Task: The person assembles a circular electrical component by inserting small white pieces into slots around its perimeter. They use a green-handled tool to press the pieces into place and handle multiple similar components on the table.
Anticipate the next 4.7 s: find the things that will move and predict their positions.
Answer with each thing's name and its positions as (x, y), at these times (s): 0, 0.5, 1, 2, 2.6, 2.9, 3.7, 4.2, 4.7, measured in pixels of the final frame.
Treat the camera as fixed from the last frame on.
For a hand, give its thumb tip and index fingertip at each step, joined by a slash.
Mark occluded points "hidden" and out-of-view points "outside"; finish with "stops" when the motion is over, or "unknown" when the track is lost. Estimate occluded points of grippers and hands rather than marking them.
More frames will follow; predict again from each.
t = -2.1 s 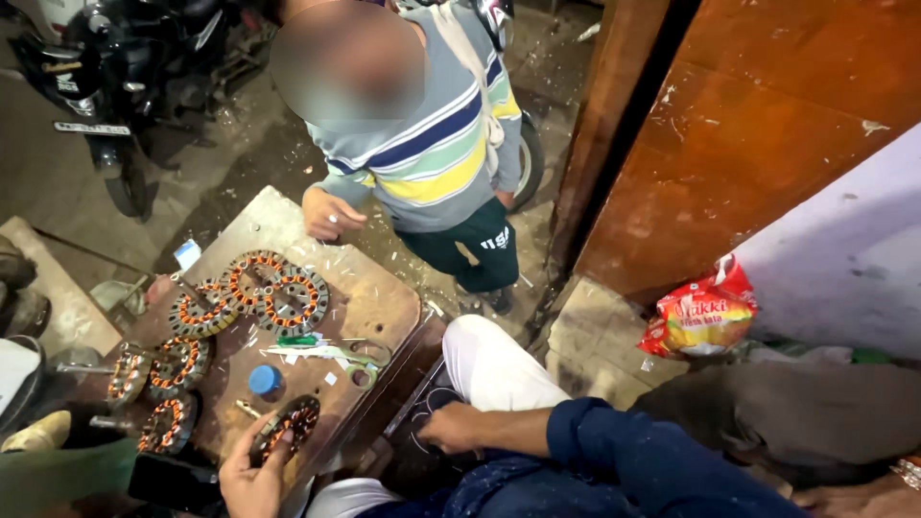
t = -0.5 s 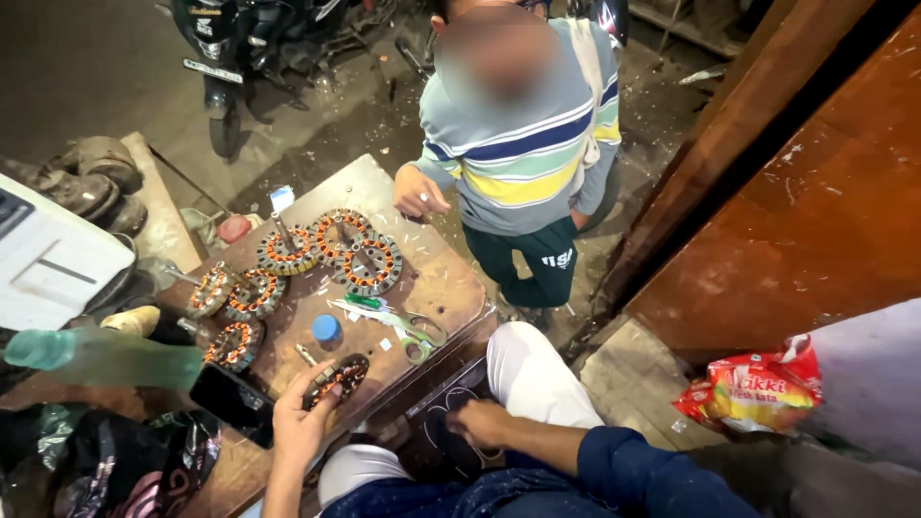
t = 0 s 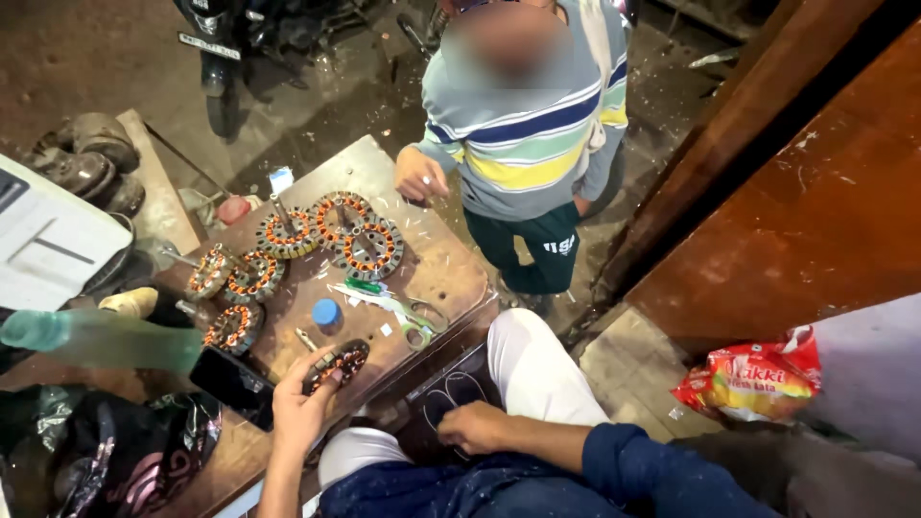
circular copper-wound stator with shaft: (335, 366) (336, 366) (336, 367) (347, 344) (347, 344) (353, 342) (346, 344) (340, 347) (336, 347)
small white insulation piece: hidden hidden hidden (365, 354) (354, 348) (352, 358) (351, 350) (345, 347) (336, 354)
left hand: (339, 374)/(330, 349) (339, 376)/(332, 352) (340, 375)/(332, 351) (354, 354)/(342, 331) (357, 353)/(346, 331) (358, 352)/(349, 330) (357, 352)/(345, 331) (346, 353)/(337, 341) (349, 354)/(341, 337)
right hand: (462, 443)/(456, 440) (483, 441)/(474, 441) (474, 439)/(471, 440) (377, 356)/(372, 354) (367, 346)/(358, 346) (362, 352)/(351, 355) (367, 344)/(354, 344) (361, 345)/(349, 345) (358, 346)/(344, 349)

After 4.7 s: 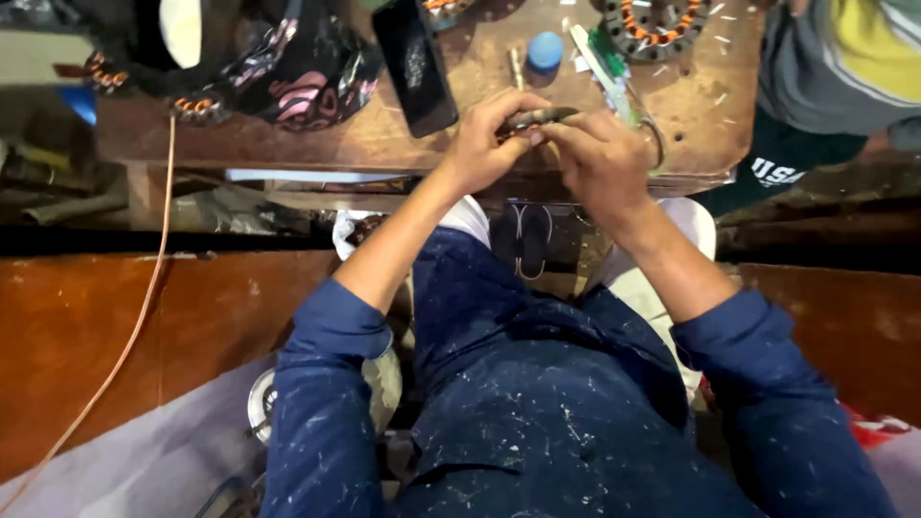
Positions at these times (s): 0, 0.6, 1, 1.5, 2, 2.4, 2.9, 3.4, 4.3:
circular copper-wound stator with shaft: (535, 121) (543, 161) (539, 165) (544, 153) (544, 146) (544, 124) (525, 128) (530, 125) (542, 117)
green-handled screwdriver: (623, 76) (623, 76) (623, 76) (623, 76) (623, 76) (648, 78) (636, 82) (599, 123) (637, 74)
left hand: (536, 139)/(544, 114) (534, 185)/(535, 145) (534, 191)/(531, 152) (534, 180)/(542, 146) (544, 163)/(557, 132) (541, 131)/(538, 97) (528, 128)/(529, 102) (531, 129)/(537, 103) (535, 126)/(541, 98)
right hand: (562, 140)/(551, 131) (563, 178)/(563, 147) (552, 178)/(561, 152) (559, 169)/(561, 141) (561, 161)/(564, 132) (635, 110)/(630, 89) (600, 94)/(621, 66) (565, 125)/(587, 106) (640, 114)/(649, 91)

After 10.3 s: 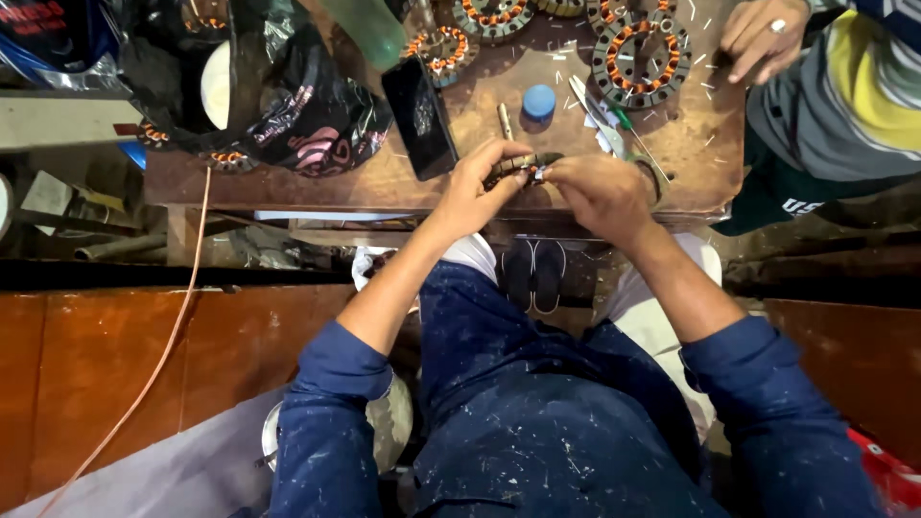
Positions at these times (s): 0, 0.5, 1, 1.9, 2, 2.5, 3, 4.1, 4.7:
small white insulation piece: (540, 173) (530, 169) (529, 171) (527, 189) (521, 177) (553, 173) (547, 174) (529, 172) (558, 150)
left hand: (522, 177)/(525, 153) (519, 174)/(522, 154) (519, 176)/(524, 156) (522, 176)/(528, 151) (519, 174)/(528, 149) (523, 178)/(533, 151) (529, 180)/(535, 152) (527, 179)/(530, 154) (522, 161)/(514, 127)
right hand: (556, 180)/(549, 172) (547, 177)/(538, 170) (551, 179)/(541, 168) (543, 187)/(538, 185) (540, 187)/(531, 176) (563, 183)/(563, 172) (559, 178)/(556, 175) (558, 181)/(545, 177) (578, 153)/(576, 144)

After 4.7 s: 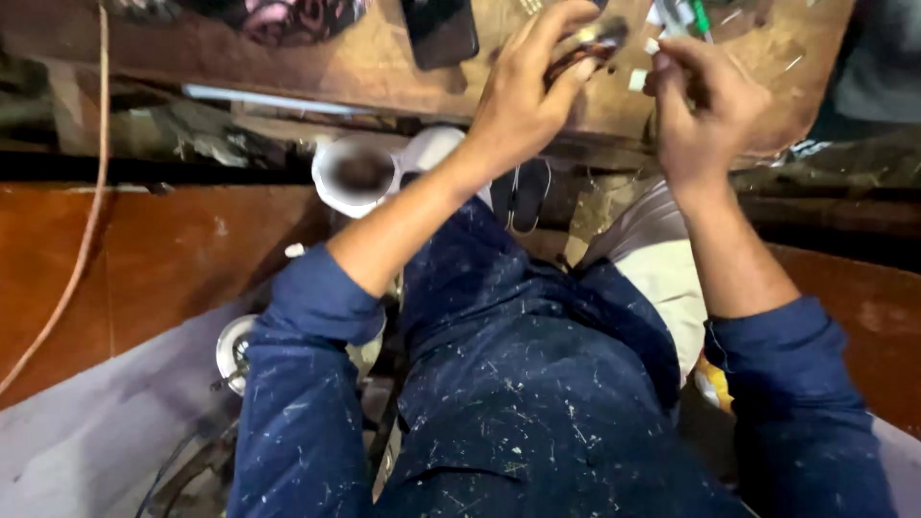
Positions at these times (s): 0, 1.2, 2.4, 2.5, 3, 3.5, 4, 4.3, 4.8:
circular copper-wound stator with shaft: (586, 48) (576, 81) (572, 75) (560, 91) (534, 90) (578, 82) (584, 86) (586, 81) (583, 75)
green-handled screwdriver: (704, 29) (738, 27) outside (705, 16) stops
small white insulation piece: (652, 46) (631, 49) (631, 49) (631, 49) (631, 49) (616, 73) (602, 96) (599, 90) (583, 88)
left hand: (590, 57)/(591, 1) (571, 89)/(587, 54) (570, 84)/(578, 47) (558, 104)/(563, 66) (531, 102)/(531, 66) (576, 95)/(584, 60) (579, 109)/(588, 65) (577, 94)/(585, 68) (572, 93)/(585, 62)
right hand: (664, 55)/(666, 42) (660, 57)/(693, 26) (699, 32)/(708, 27) (699, 56)/(698, 43) (645, 73)/(639, 63) (639, 98)/(634, 83) (625, 106)/(617, 95) (624, 104)/(615, 90) (612, 103)/(602, 88)

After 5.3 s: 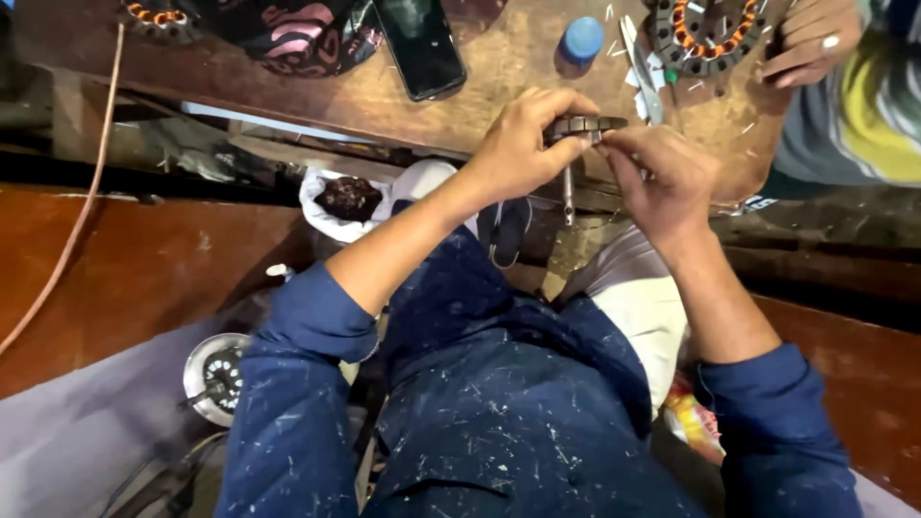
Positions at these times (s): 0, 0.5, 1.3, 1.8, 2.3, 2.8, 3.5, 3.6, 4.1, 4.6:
circular copper-wound stator with shaft: (584, 129) (589, 126) (580, 169) (579, 168) (610, 166) (757, 235) (677, 182) (624, 142) (599, 114) (606, 107)
left hand: (582, 142)/(587, 116) (587, 147)/(592, 118) (572, 206)/(578, 165) (571, 206)/(589, 174) (611, 184)/(614, 126) (797, 287)/(908, 315) (659, 192)/(694, 158) (621, 156)/(639, 118) (593, 127)/(600, 99) (597, 118)/(613, 91)
right hand: (610, 146)/(613, 136) (608, 151)/(611, 141) (603, 191)/(611, 166) (596, 193)/(605, 168) (626, 180)/(640, 150) (788, 266)/(832, 259) (696, 189)/(709, 154) (648, 158)/(660, 124) (618, 131)/(633, 118) (620, 119)/(633, 111)

